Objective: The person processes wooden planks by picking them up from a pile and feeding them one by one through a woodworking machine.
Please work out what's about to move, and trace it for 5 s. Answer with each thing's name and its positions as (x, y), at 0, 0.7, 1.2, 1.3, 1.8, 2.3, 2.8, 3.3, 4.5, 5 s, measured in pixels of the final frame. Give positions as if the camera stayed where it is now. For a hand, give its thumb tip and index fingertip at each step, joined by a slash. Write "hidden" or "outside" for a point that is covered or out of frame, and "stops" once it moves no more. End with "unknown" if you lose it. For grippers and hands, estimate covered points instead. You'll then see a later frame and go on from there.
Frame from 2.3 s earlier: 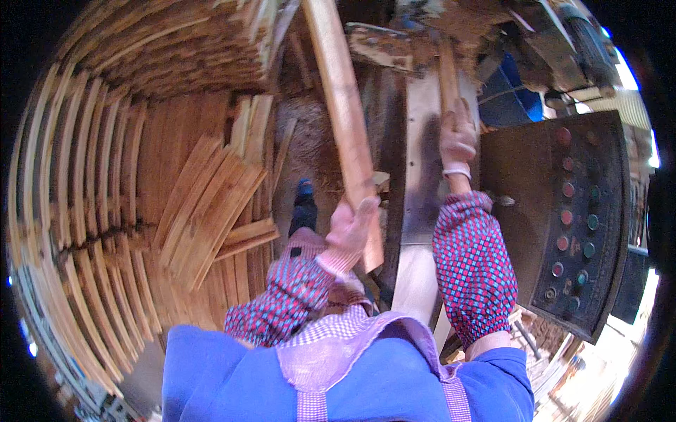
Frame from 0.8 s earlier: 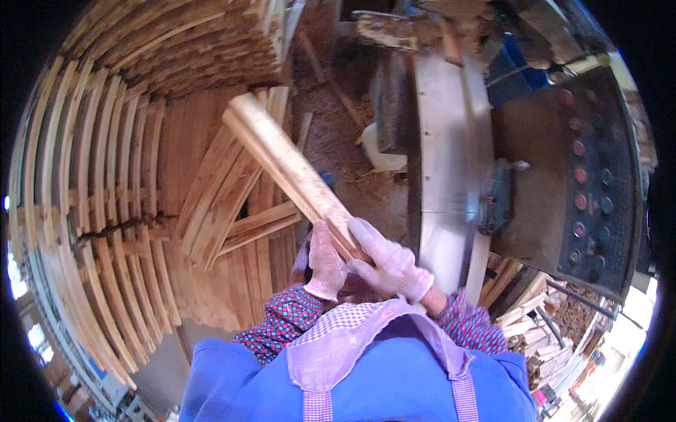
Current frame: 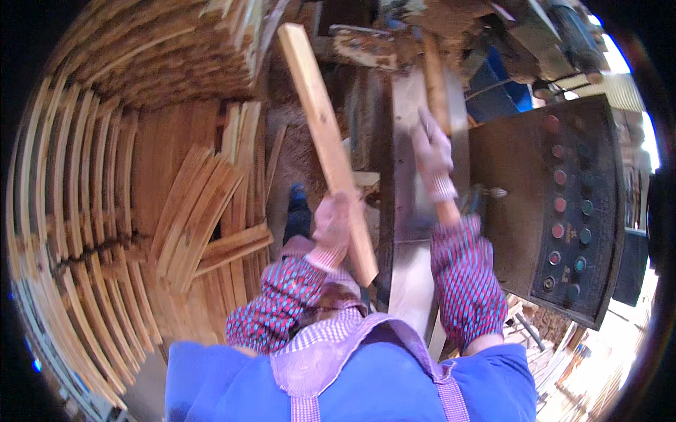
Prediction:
wooden plank: (331, 150) (417, 89) (425, 67) (425, 67) hidden hidden hidden hidden hidden hidden
wooden plank: (207, 222) (208, 224) (248, 243) (255, 233) (429, 148) (428, 72) hidden hidden hidden hidden
wooden plank: (195, 216) (197, 219) (247, 250) (250, 238) (334, 171) (312, 138) (427, 137) (421, 68) hidden hidden
wooden plank: hidden hidden (196, 219) (196, 219) (196, 219) (196, 219) (198, 216) (232, 221) (429, 84) hidden
wooden plank: hidden hidden (184, 214) (184, 214) (184, 214) (184, 214) (187, 212) (232, 230) (282, 157) (425, 202)
left hand: (341, 194)/(352, 191) (213, 210)/(212, 210) (264, 243)/(275, 235) (289, 247)/(299, 238) (342, 206)/(345, 200) (370, 191)/(367, 189) (216, 219)/(208, 213) (234, 226)/(241, 218) (345, 180)/(343, 180) (263, 201)/(263, 195)
right hand: (415, 134)/(422, 114) (432, 160)/(439, 140) (319, 237)/(308, 197) (318, 291)/(306, 243) (415, 233)/(428, 213) (375, 231)/(386, 192) (428, 225)/(443, 206) (355, 149)/(356, 124) (424, 181)/(429, 157) (398, 299)/(418, 280)

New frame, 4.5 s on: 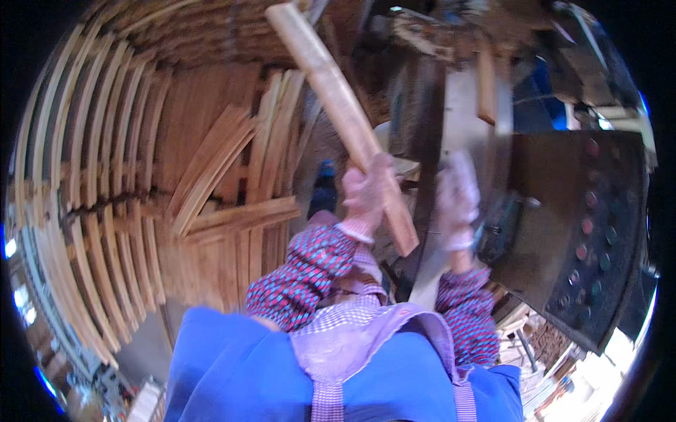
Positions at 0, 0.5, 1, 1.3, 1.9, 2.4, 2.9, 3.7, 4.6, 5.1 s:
wooden plank: (346, 121) (465, 193) (487, 74) (490, 60) hidden hidden hidden hidden hidden hidden
wooden plank: (214, 176) (214, 176) (216, 172) (231, 166) (232, 171) (274, 158) (475, 186) (483, 59) hidden hidden
wooden plank: (207, 171) (207, 171) (207, 171) (215, 161) (221, 171) (274, 187) (420, 162) (418, 117) (465, 59) hidden
wooden plank: hidden hidden hidden (213, 152) (213, 152) (213, 152) (213, 152) (213, 152) (217, 148) (258, 108)
wooden plank: hidden hidden hidden (205, 148) (205, 148) (205, 148) (205, 148) (205, 148) (206, 144) (242, 102)
left hand: (394, 157)/(389, 158) (297, 166)/(296, 161) (226, 165)/(222, 168) (233, 168)/(239, 165) (229, 139)/(242, 138) (298, 182)/(301, 177) (420, 225)/(417, 198) (409, 197)/(406, 165) (229, 150)/(206, 128) (234, 149)/(219, 120)
right hand: (466, 173)/(475, 152) (419, 284)/(441, 269) (480, 113)/(489, 102) (449, 125)/(456, 110) (303, 130)/(300, 119) (316, 176)/(310, 147) (438, 267)/(455, 249) (414, 233)/(436, 200) (481, 94)/(483, 80) (371, 200)/(371, 180)

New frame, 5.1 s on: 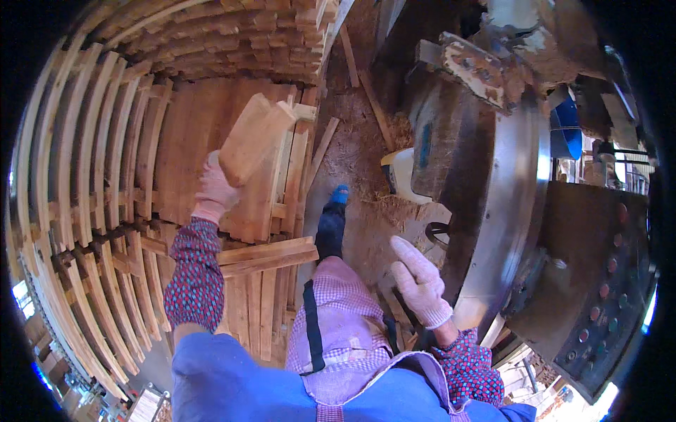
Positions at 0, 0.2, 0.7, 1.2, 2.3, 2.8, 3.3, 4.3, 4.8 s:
wooden plank: (264, 142) (348, 103) (489, 257) (536, 107) hidden hidden hidden hidden hidden
wooden plank: (245, 135) (277, 103) (455, 267) (393, 220) (528, 107) hidden hidden hidden hidden
wooden plank: (264, 249) (264, 249) (264, 249) (264, 249) (248, 261) (369, 237) (529, 170) hidden hidden
wooden plank: (266, 263) (266, 263) (266, 263) (266, 263) (250, 272) (360, 278) (472, 236) (526, 158) (538, 145)
left hand: (239, 186)/(220, 153) (345, 211)/(308, 142) (470, 240)/(459, 230) (406, 189)/(403, 191) (273, 248)/(273, 244) (387, 307)/(385, 266) (430, 306)/(435, 259) (384, 263)/(373, 237) (290, 316)/(285, 305)
right hand: (396, 267)/(397, 244) (372, 286)/(395, 247) (458, 318)/(481, 305) (526, 124)/(529, 111) (530, 141)/(534, 126) (392, 343)/(396, 297) (487, 232)/(500, 215) (502, 233)/(509, 226) (471, 166)/(480, 144)

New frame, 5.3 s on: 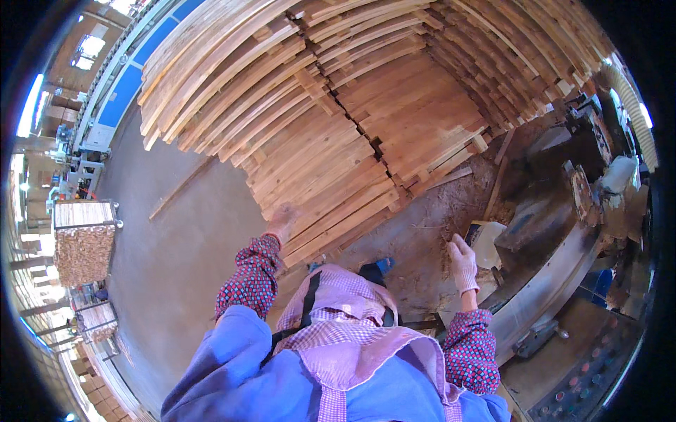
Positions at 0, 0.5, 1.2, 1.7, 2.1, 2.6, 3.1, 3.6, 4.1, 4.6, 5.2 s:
wooden plank: hidden (286, 141) (303, 150) (348, 183) (346, 154) (194, 28) (187, 57) (225, 38) (210, 47) hidden hidden
wooden plank: hidden hidden hidden (351, 185) (352, 155) hidden hidden hidden hidden hidden hidden
stack of wooden planks: (227, 79) (227, 79) (227, 79) (227, 79) (227, 79) (227, 79) (227, 79) (227, 79) (227, 79) (223, 104) (241, 98)
left hand: (300, 209)/(297, 211) (255, 166)/(242, 161) (285, 200)/(276, 190) (333, 248)/(326, 246) (258, 244)/(250, 233) (142, 121)/(121, 111) (166, 193)/(154, 178) (193, 69)/(189, 42) (174, 67)/(157, 46) (252, 164)/(252, 160) (260, 151)/(257, 152)
right hand: (451, 243)/(456, 235) (381, 233)/(386, 228) (314, 193)/(317, 190) (325, 200)/(331, 201) (260, 207)/(269, 205) (211, 76)/(220, 87) (169, 99)/(177, 116) (206, 145)/(218, 156) (335, 172)/(340, 176) (327, 113)/(339, 103) (332, 108)/(340, 96)

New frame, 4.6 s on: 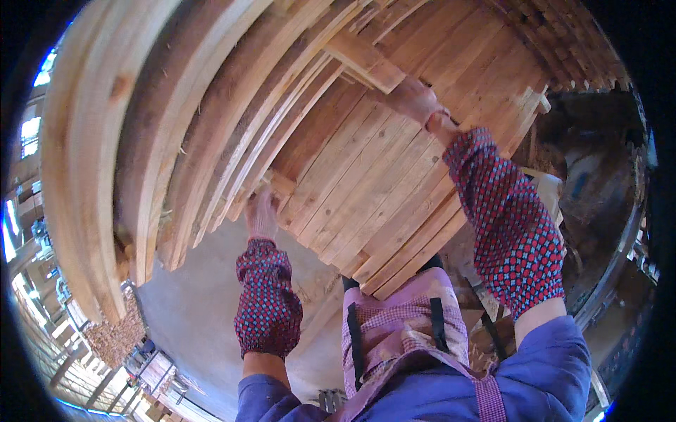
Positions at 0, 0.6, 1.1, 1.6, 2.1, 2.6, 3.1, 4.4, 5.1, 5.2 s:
stack of wooden planks: (190, 127) (214, 102) (224, 114) (201, 105) (288, 159) (351, 218) (386, 203) (403, 293) stops
left hand: (275, 198)/(271, 190) (276, 172)/(271, 174) (258, 209)/(251, 203) (259, 208)/(256, 213) (375, 278)/(376, 282) (438, 279)/(436, 277) (502, 301)/(494, 282) outside outside outside/(284, 413)
right hand: (377, 97)/(384, 76) (366, 82)/(371, 61) (341, 143)/(347, 139) (339, 143)/(350, 139) (439, 199)/(440, 184) (500, 215)/(499, 204) (500, 217)/(505, 207) (500, 362)/(501, 345) (450, 340)/(450, 328) (430, 332)/(429, 319)

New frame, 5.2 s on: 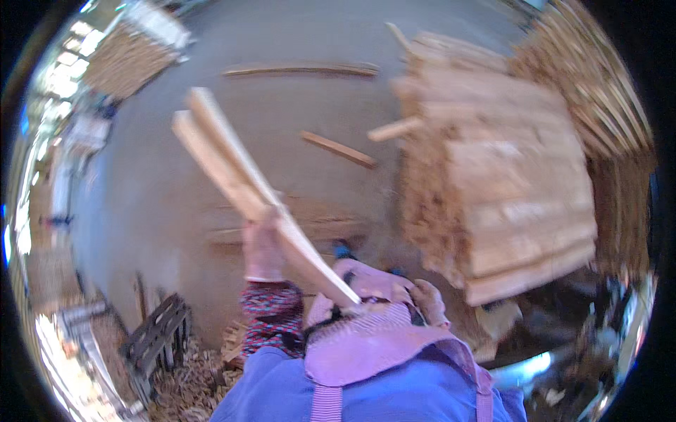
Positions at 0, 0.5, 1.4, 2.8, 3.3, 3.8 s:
pair of wooden planks: (259, 200) (268, 207) (327, 154) (321, 237) (331, 224) (522, 289)
wooden stick: (395, 130) (395, 130) (350, 108) hidden hidden hidden
narrow wooden plank: (338, 149) (338, 149) (338, 149) (340, 182) (365, 189) (571, 270)
left hand: (270, 203)/(271, 191) (297, 234)/(289, 227) (341, 178)/(333, 173) (308, 230)/(323, 232) (326, 229)/(334, 225) (504, 307)/(520, 286)
right hand: (410, 286)/(412, 279) (440, 184)/(430, 181) (376, 171)/(377, 170) (349, 205)/(354, 206) (379, 255)/(376, 245) (503, 365)/(528, 349)

